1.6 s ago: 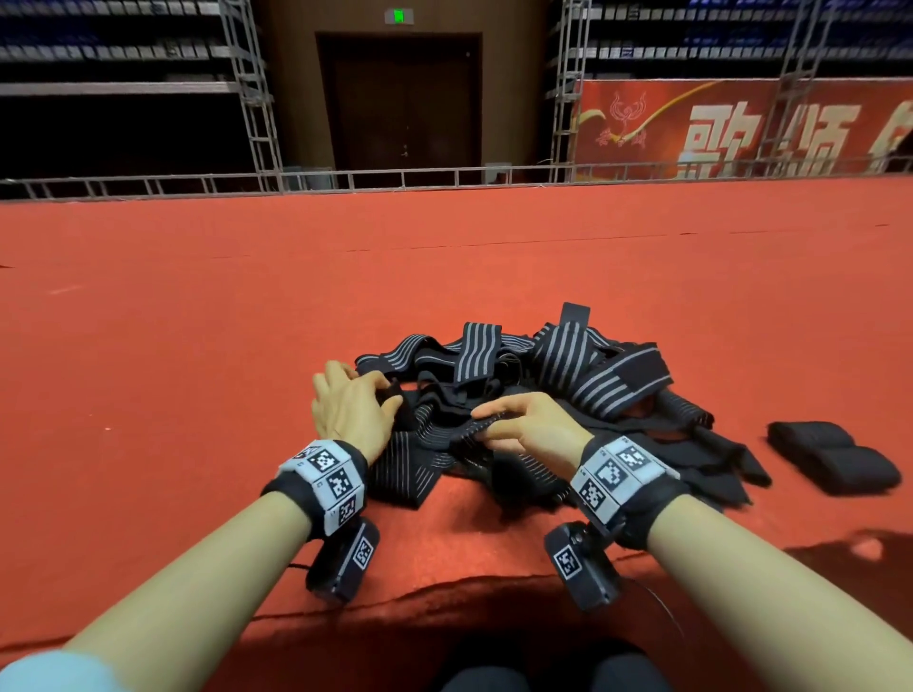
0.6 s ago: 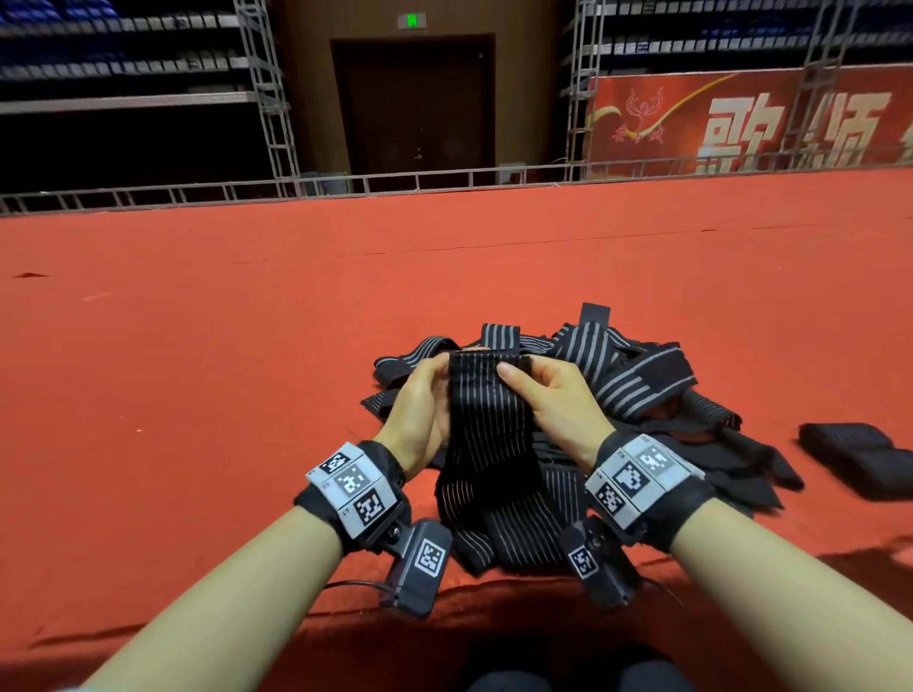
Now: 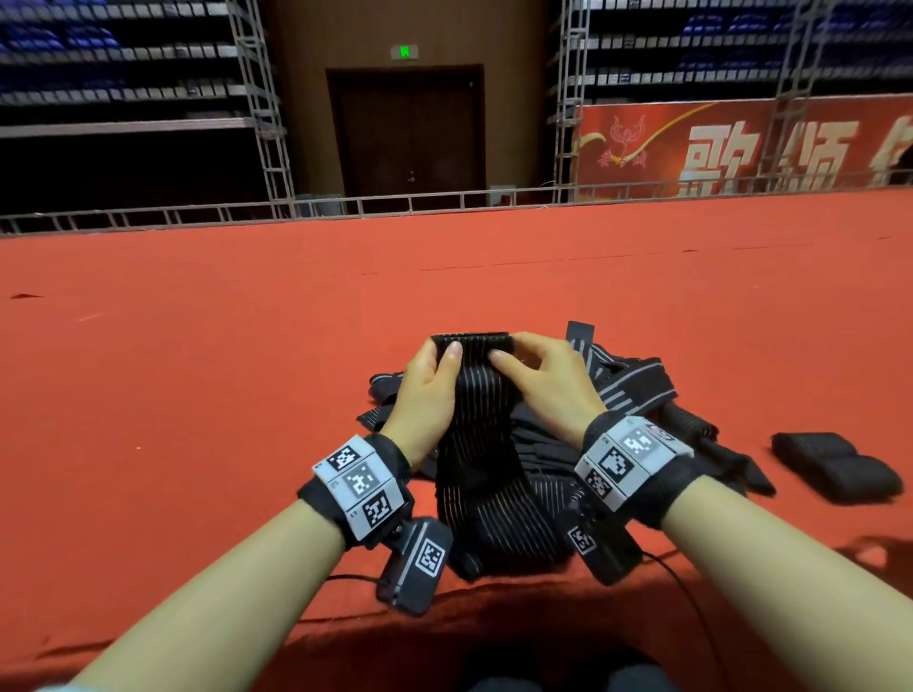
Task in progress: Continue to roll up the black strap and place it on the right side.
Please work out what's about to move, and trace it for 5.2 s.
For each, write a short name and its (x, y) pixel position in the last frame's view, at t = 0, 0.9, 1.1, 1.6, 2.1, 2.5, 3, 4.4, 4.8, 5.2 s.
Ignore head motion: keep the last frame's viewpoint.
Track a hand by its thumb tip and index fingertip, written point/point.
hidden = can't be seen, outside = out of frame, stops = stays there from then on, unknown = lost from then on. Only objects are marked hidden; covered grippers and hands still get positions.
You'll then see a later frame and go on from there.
black pinstriped elastic strap: (482, 457) (473, 484) (483, 543) (481, 573) (482, 582) (481, 577) (479, 580) (488, 580) (487, 575) (485, 569)
left hand: (457, 344)/(475, 345) (459, 334)/(471, 335) (445, 406)/(463, 427) (452, 470)/(465, 464) (446, 482)/(472, 476) (464, 473)/(471, 473) (449, 486)/(462, 475) (461, 501)/(473, 488) (464, 497)/(467, 479) (466, 504)/(462, 481)
right hand: (491, 350)/(485, 349) (495, 327)/(482, 318) (487, 419)/(472, 416) (491, 477)/(472, 466) (498, 464)/(480, 471) (486, 477)/(477, 464) (491, 488)/(473, 473) (502, 502)/(488, 486) (501, 493)/(489, 471) (487, 502)/(482, 486)

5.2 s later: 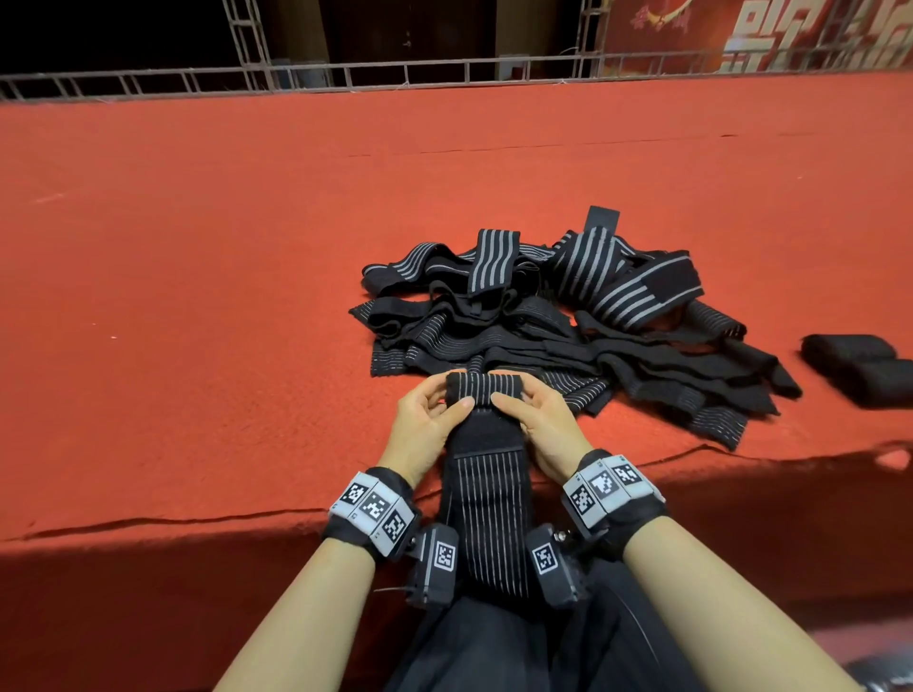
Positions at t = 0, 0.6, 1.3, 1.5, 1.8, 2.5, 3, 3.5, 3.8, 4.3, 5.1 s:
black pinstriped elastic strap: (486, 464) (494, 464) (495, 433) (492, 443) (491, 439) (480, 449) (478, 446) (489, 454) (486, 452) (482, 449) (481, 443)
left hand: (468, 401)/(464, 377) (495, 431)/(475, 380) (494, 424)/(494, 395) (498, 428)/(495, 405) (473, 392)/(472, 385) (455, 399)/(469, 385) (462, 398)/(458, 376) (478, 411)/(482, 393) (474, 398)/(472, 383) (469, 407)/(461, 382) (471, 398)/(456, 370)
right hand: (492, 399)/(486, 382) (499, 384)/(498, 381) (509, 347)/(517, 339) (515, 350)/(522, 345) (504, 372)/(506, 370) (503, 408)/(488, 382) (485, 392)/(481, 392) (505, 422)/(495, 390) (502, 412)/(488, 376) (490, 398)/(488, 382) (511, 402)/(495, 371)

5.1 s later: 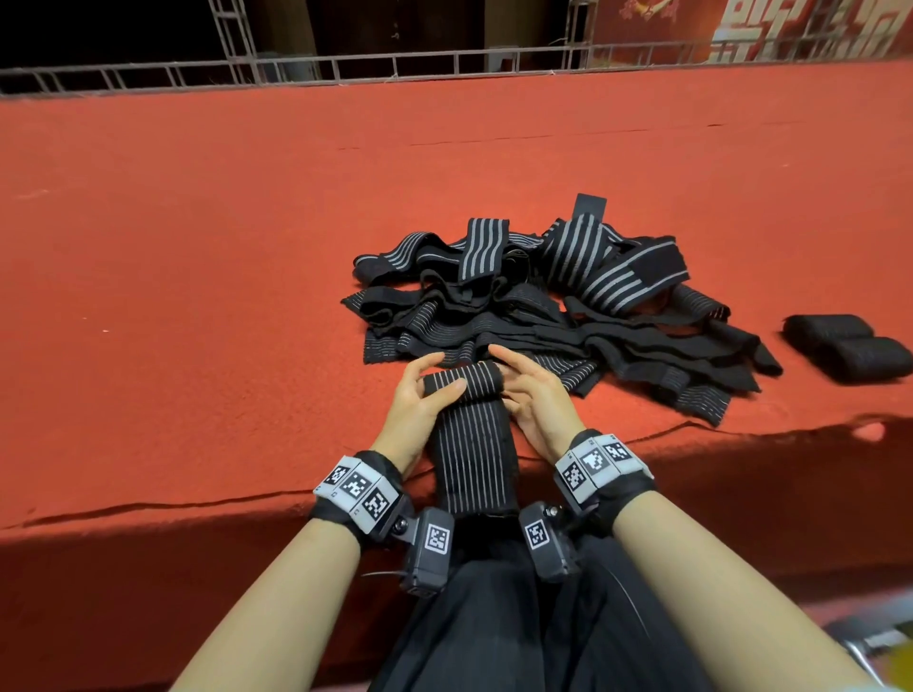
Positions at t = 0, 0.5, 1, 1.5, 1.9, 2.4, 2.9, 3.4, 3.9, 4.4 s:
black pinstriped elastic strap: (472, 425) (469, 420) (466, 411) (477, 408) (468, 387) (479, 388) (472, 385) (586, 316) (822, 281) (814, 281)
left hand: (462, 381)/(447, 355) (463, 383)/(446, 352) (460, 390)/(452, 367) (467, 365)/(468, 366) (461, 390)/(456, 368) (462, 365)/(472, 378) (470, 385)/(465, 368) (590, 311)/(575, 302) (800, 288)/(794, 294) (795, 283)/(792, 289)
right hand: (502, 384)/(486, 355) (471, 376)/(484, 346) (477, 393)/(472, 368) (495, 404)/(482, 366) (486, 375)/(480, 360) (496, 404)/(483, 364) (500, 368)/(489, 355) (611, 293)/(603, 278) (847, 272)/(845, 258) (837, 275)/(831, 267)

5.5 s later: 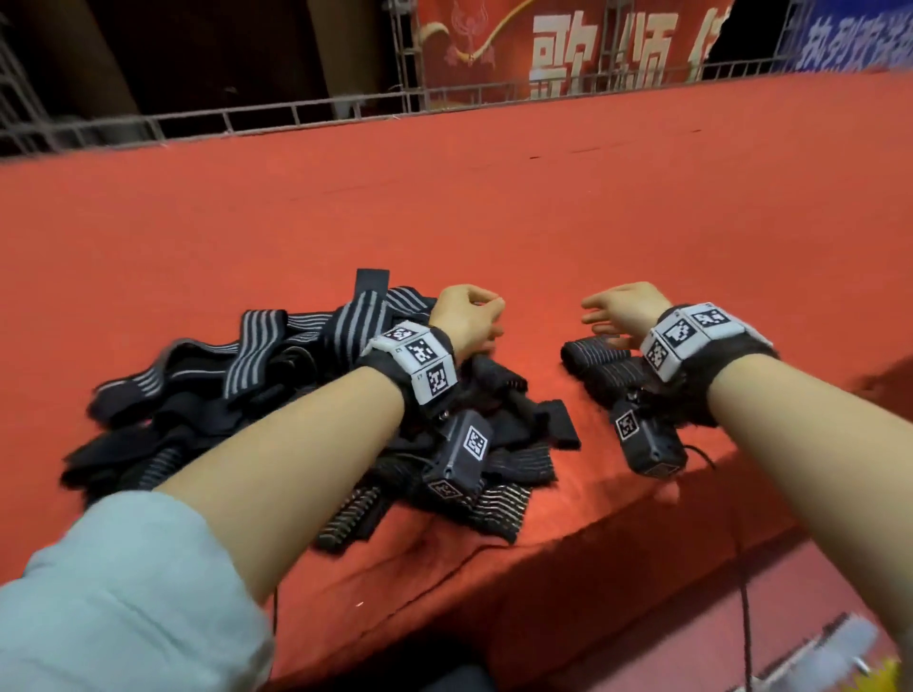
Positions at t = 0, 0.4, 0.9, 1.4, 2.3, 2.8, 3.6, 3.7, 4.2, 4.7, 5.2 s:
black pinstriped elastic strap: hidden hidden hidden (335, 394) (252, 499) (261, 468) (197, 448) (179, 442) (179, 470) (259, 511) (186, 479)
left hand: (495, 302)/(499, 302) (229, 361)/(225, 392) (234, 510)/(235, 489) (233, 480)/(222, 466) (189, 471)/(178, 453) (108, 479)/(103, 445) (40, 363)/(67, 365) outside/(7, 339) outside (253, 465)/(262, 426) (120, 428)/(131, 415)
right hand: (588, 302)/(579, 307) (368, 414)/(363, 425) (361, 488)/(366, 446) (381, 392)/(386, 424) (295, 463)/(286, 427) (390, 421)/(399, 446) (304, 519)/(335, 445) (311, 529)/(358, 448) (379, 452)/(371, 444) (260, 455)/(251, 439) (387, 441)/(376, 453)

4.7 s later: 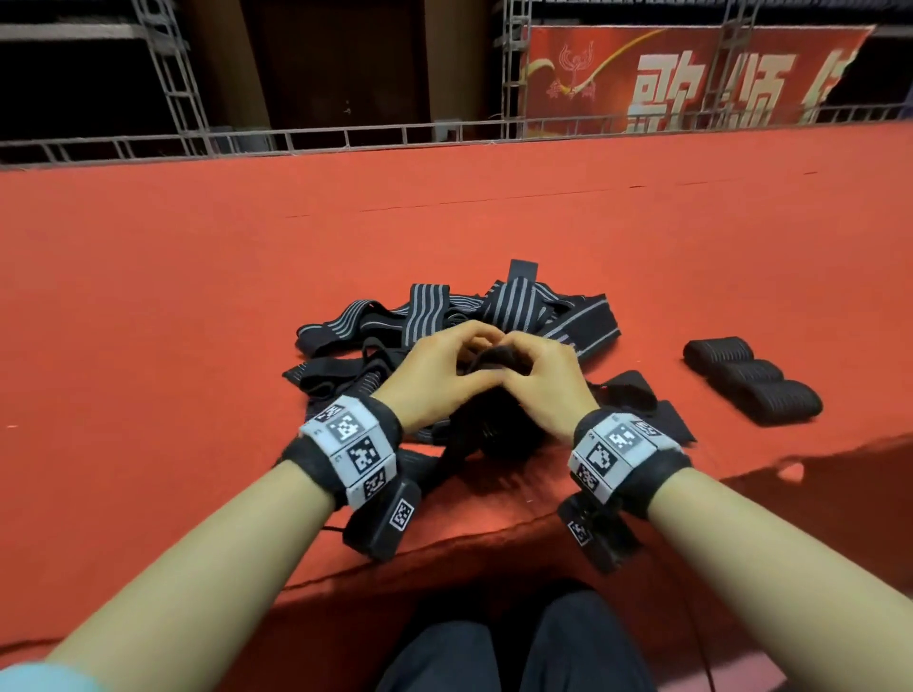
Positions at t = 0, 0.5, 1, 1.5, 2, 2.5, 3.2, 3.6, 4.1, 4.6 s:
black pinstriped elastic strap: (492, 407) (422, 385) (430, 385) (353, 371) (452, 397) (462, 394) (447, 394) (417, 321) (394, 383) (421, 498)
left hand: (500, 370)/(506, 345) (392, 338)/(397, 332) (408, 327)/(413, 324) (288, 261)/(298, 262) (428, 322)/(444, 313) (437, 332)/(455, 313) (418, 311)/(434, 320) (383, 176)/(399, 193) (303, 27)/(336, 60) (386, 374)/(391, 378)
right hand: (492, 370)/(486, 357) (562, 386)/(554, 393) (478, 333)/(477, 352) (535, 265)/(521, 278) (461, 317)/(449, 315) (475, 313)/(461, 319) (458, 308)/(451, 310) (430, 163)/(435, 181) (391, 68)/(383, 108) (421, 367)/(408, 380)

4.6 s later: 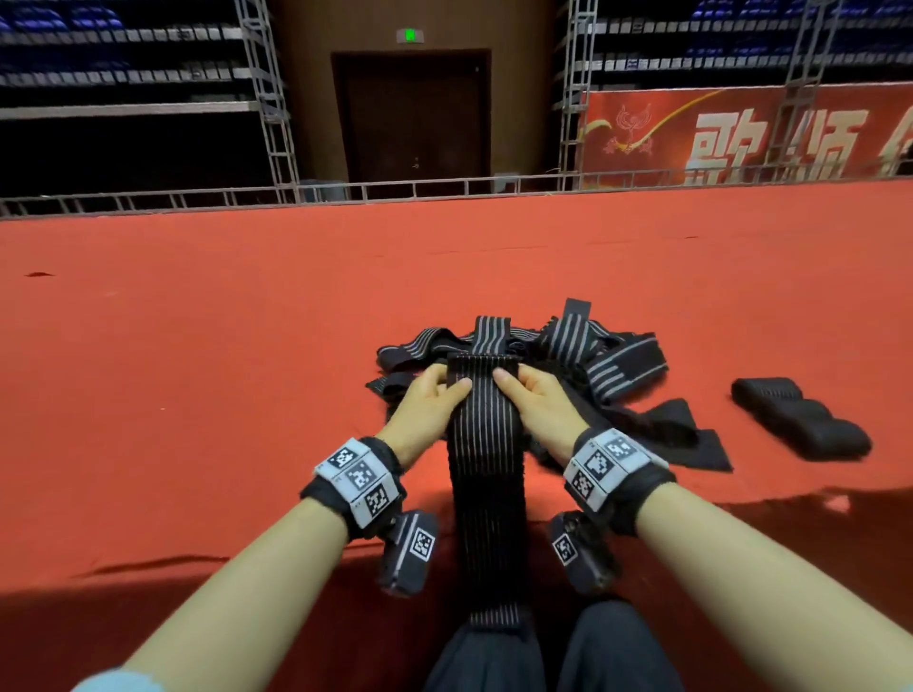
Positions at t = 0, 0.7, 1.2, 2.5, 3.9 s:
black pinstriped elastic strap: (488, 478) (482, 506) stops
left hand: (467, 376)/(470, 380) (450, 444)/(463, 429) (457, 431)/(465, 423) (468, 437)/(473, 428) (470, 456)/(474, 448)
right hand: (493, 374)/(482, 383) (492, 449)/(474, 430) (487, 437)/(477, 426) (494, 434)/(482, 427) (489, 449)/(483, 441)

